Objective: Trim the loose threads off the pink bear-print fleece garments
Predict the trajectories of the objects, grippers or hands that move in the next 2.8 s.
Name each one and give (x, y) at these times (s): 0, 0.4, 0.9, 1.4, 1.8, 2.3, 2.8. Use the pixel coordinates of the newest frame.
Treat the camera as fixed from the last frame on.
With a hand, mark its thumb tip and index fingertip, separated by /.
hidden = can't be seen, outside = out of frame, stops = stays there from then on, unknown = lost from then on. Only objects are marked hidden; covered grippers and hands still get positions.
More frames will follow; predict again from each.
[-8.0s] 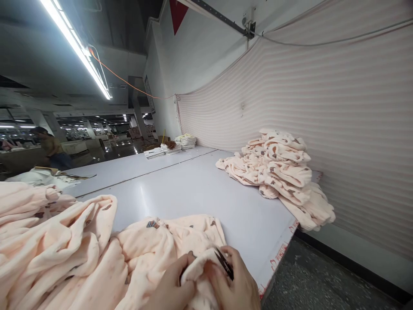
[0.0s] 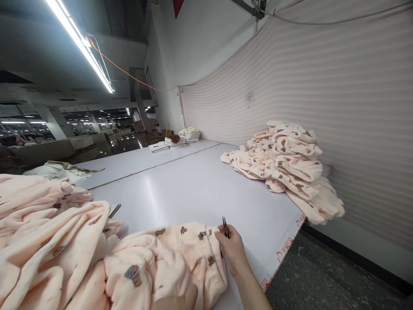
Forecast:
black thread snips: (226, 228) (210, 264) (207, 241) (209, 268) (211, 266) (221, 255) (210, 266)
pink bear-print fleece garment: (169, 265) (153, 270) (158, 266) stops
left hand: (198, 293)/(199, 287) (198, 266)/(195, 259) (192, 270)/(196, 266) (194, 271)/(198, 256) (194, 278)/(200, 255) (194, 279)/(198, 265) (178, 265)/(182, 250)
right hand: (219, 232)/(220, 230) (199, 263)/(198, 258) (205, 239)/(202, 234) (203, 273)/(197, 263) (208, 266)/(202, 263) (209, 254)/(211, 263) (204, 271)/(202, 266)

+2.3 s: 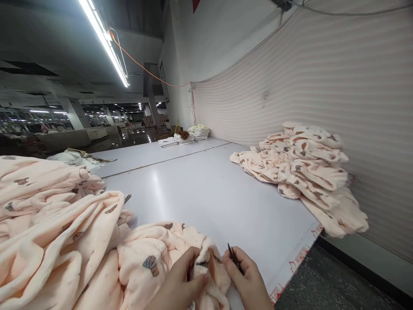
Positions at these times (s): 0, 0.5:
black thread snips: (234, 258) (221, 268)
left hand: (205, 279)/(209, 265) (189, 262)/(192, 248)
right hand: (222, 256)/(223, 264) (215, 272)/(213, 267)

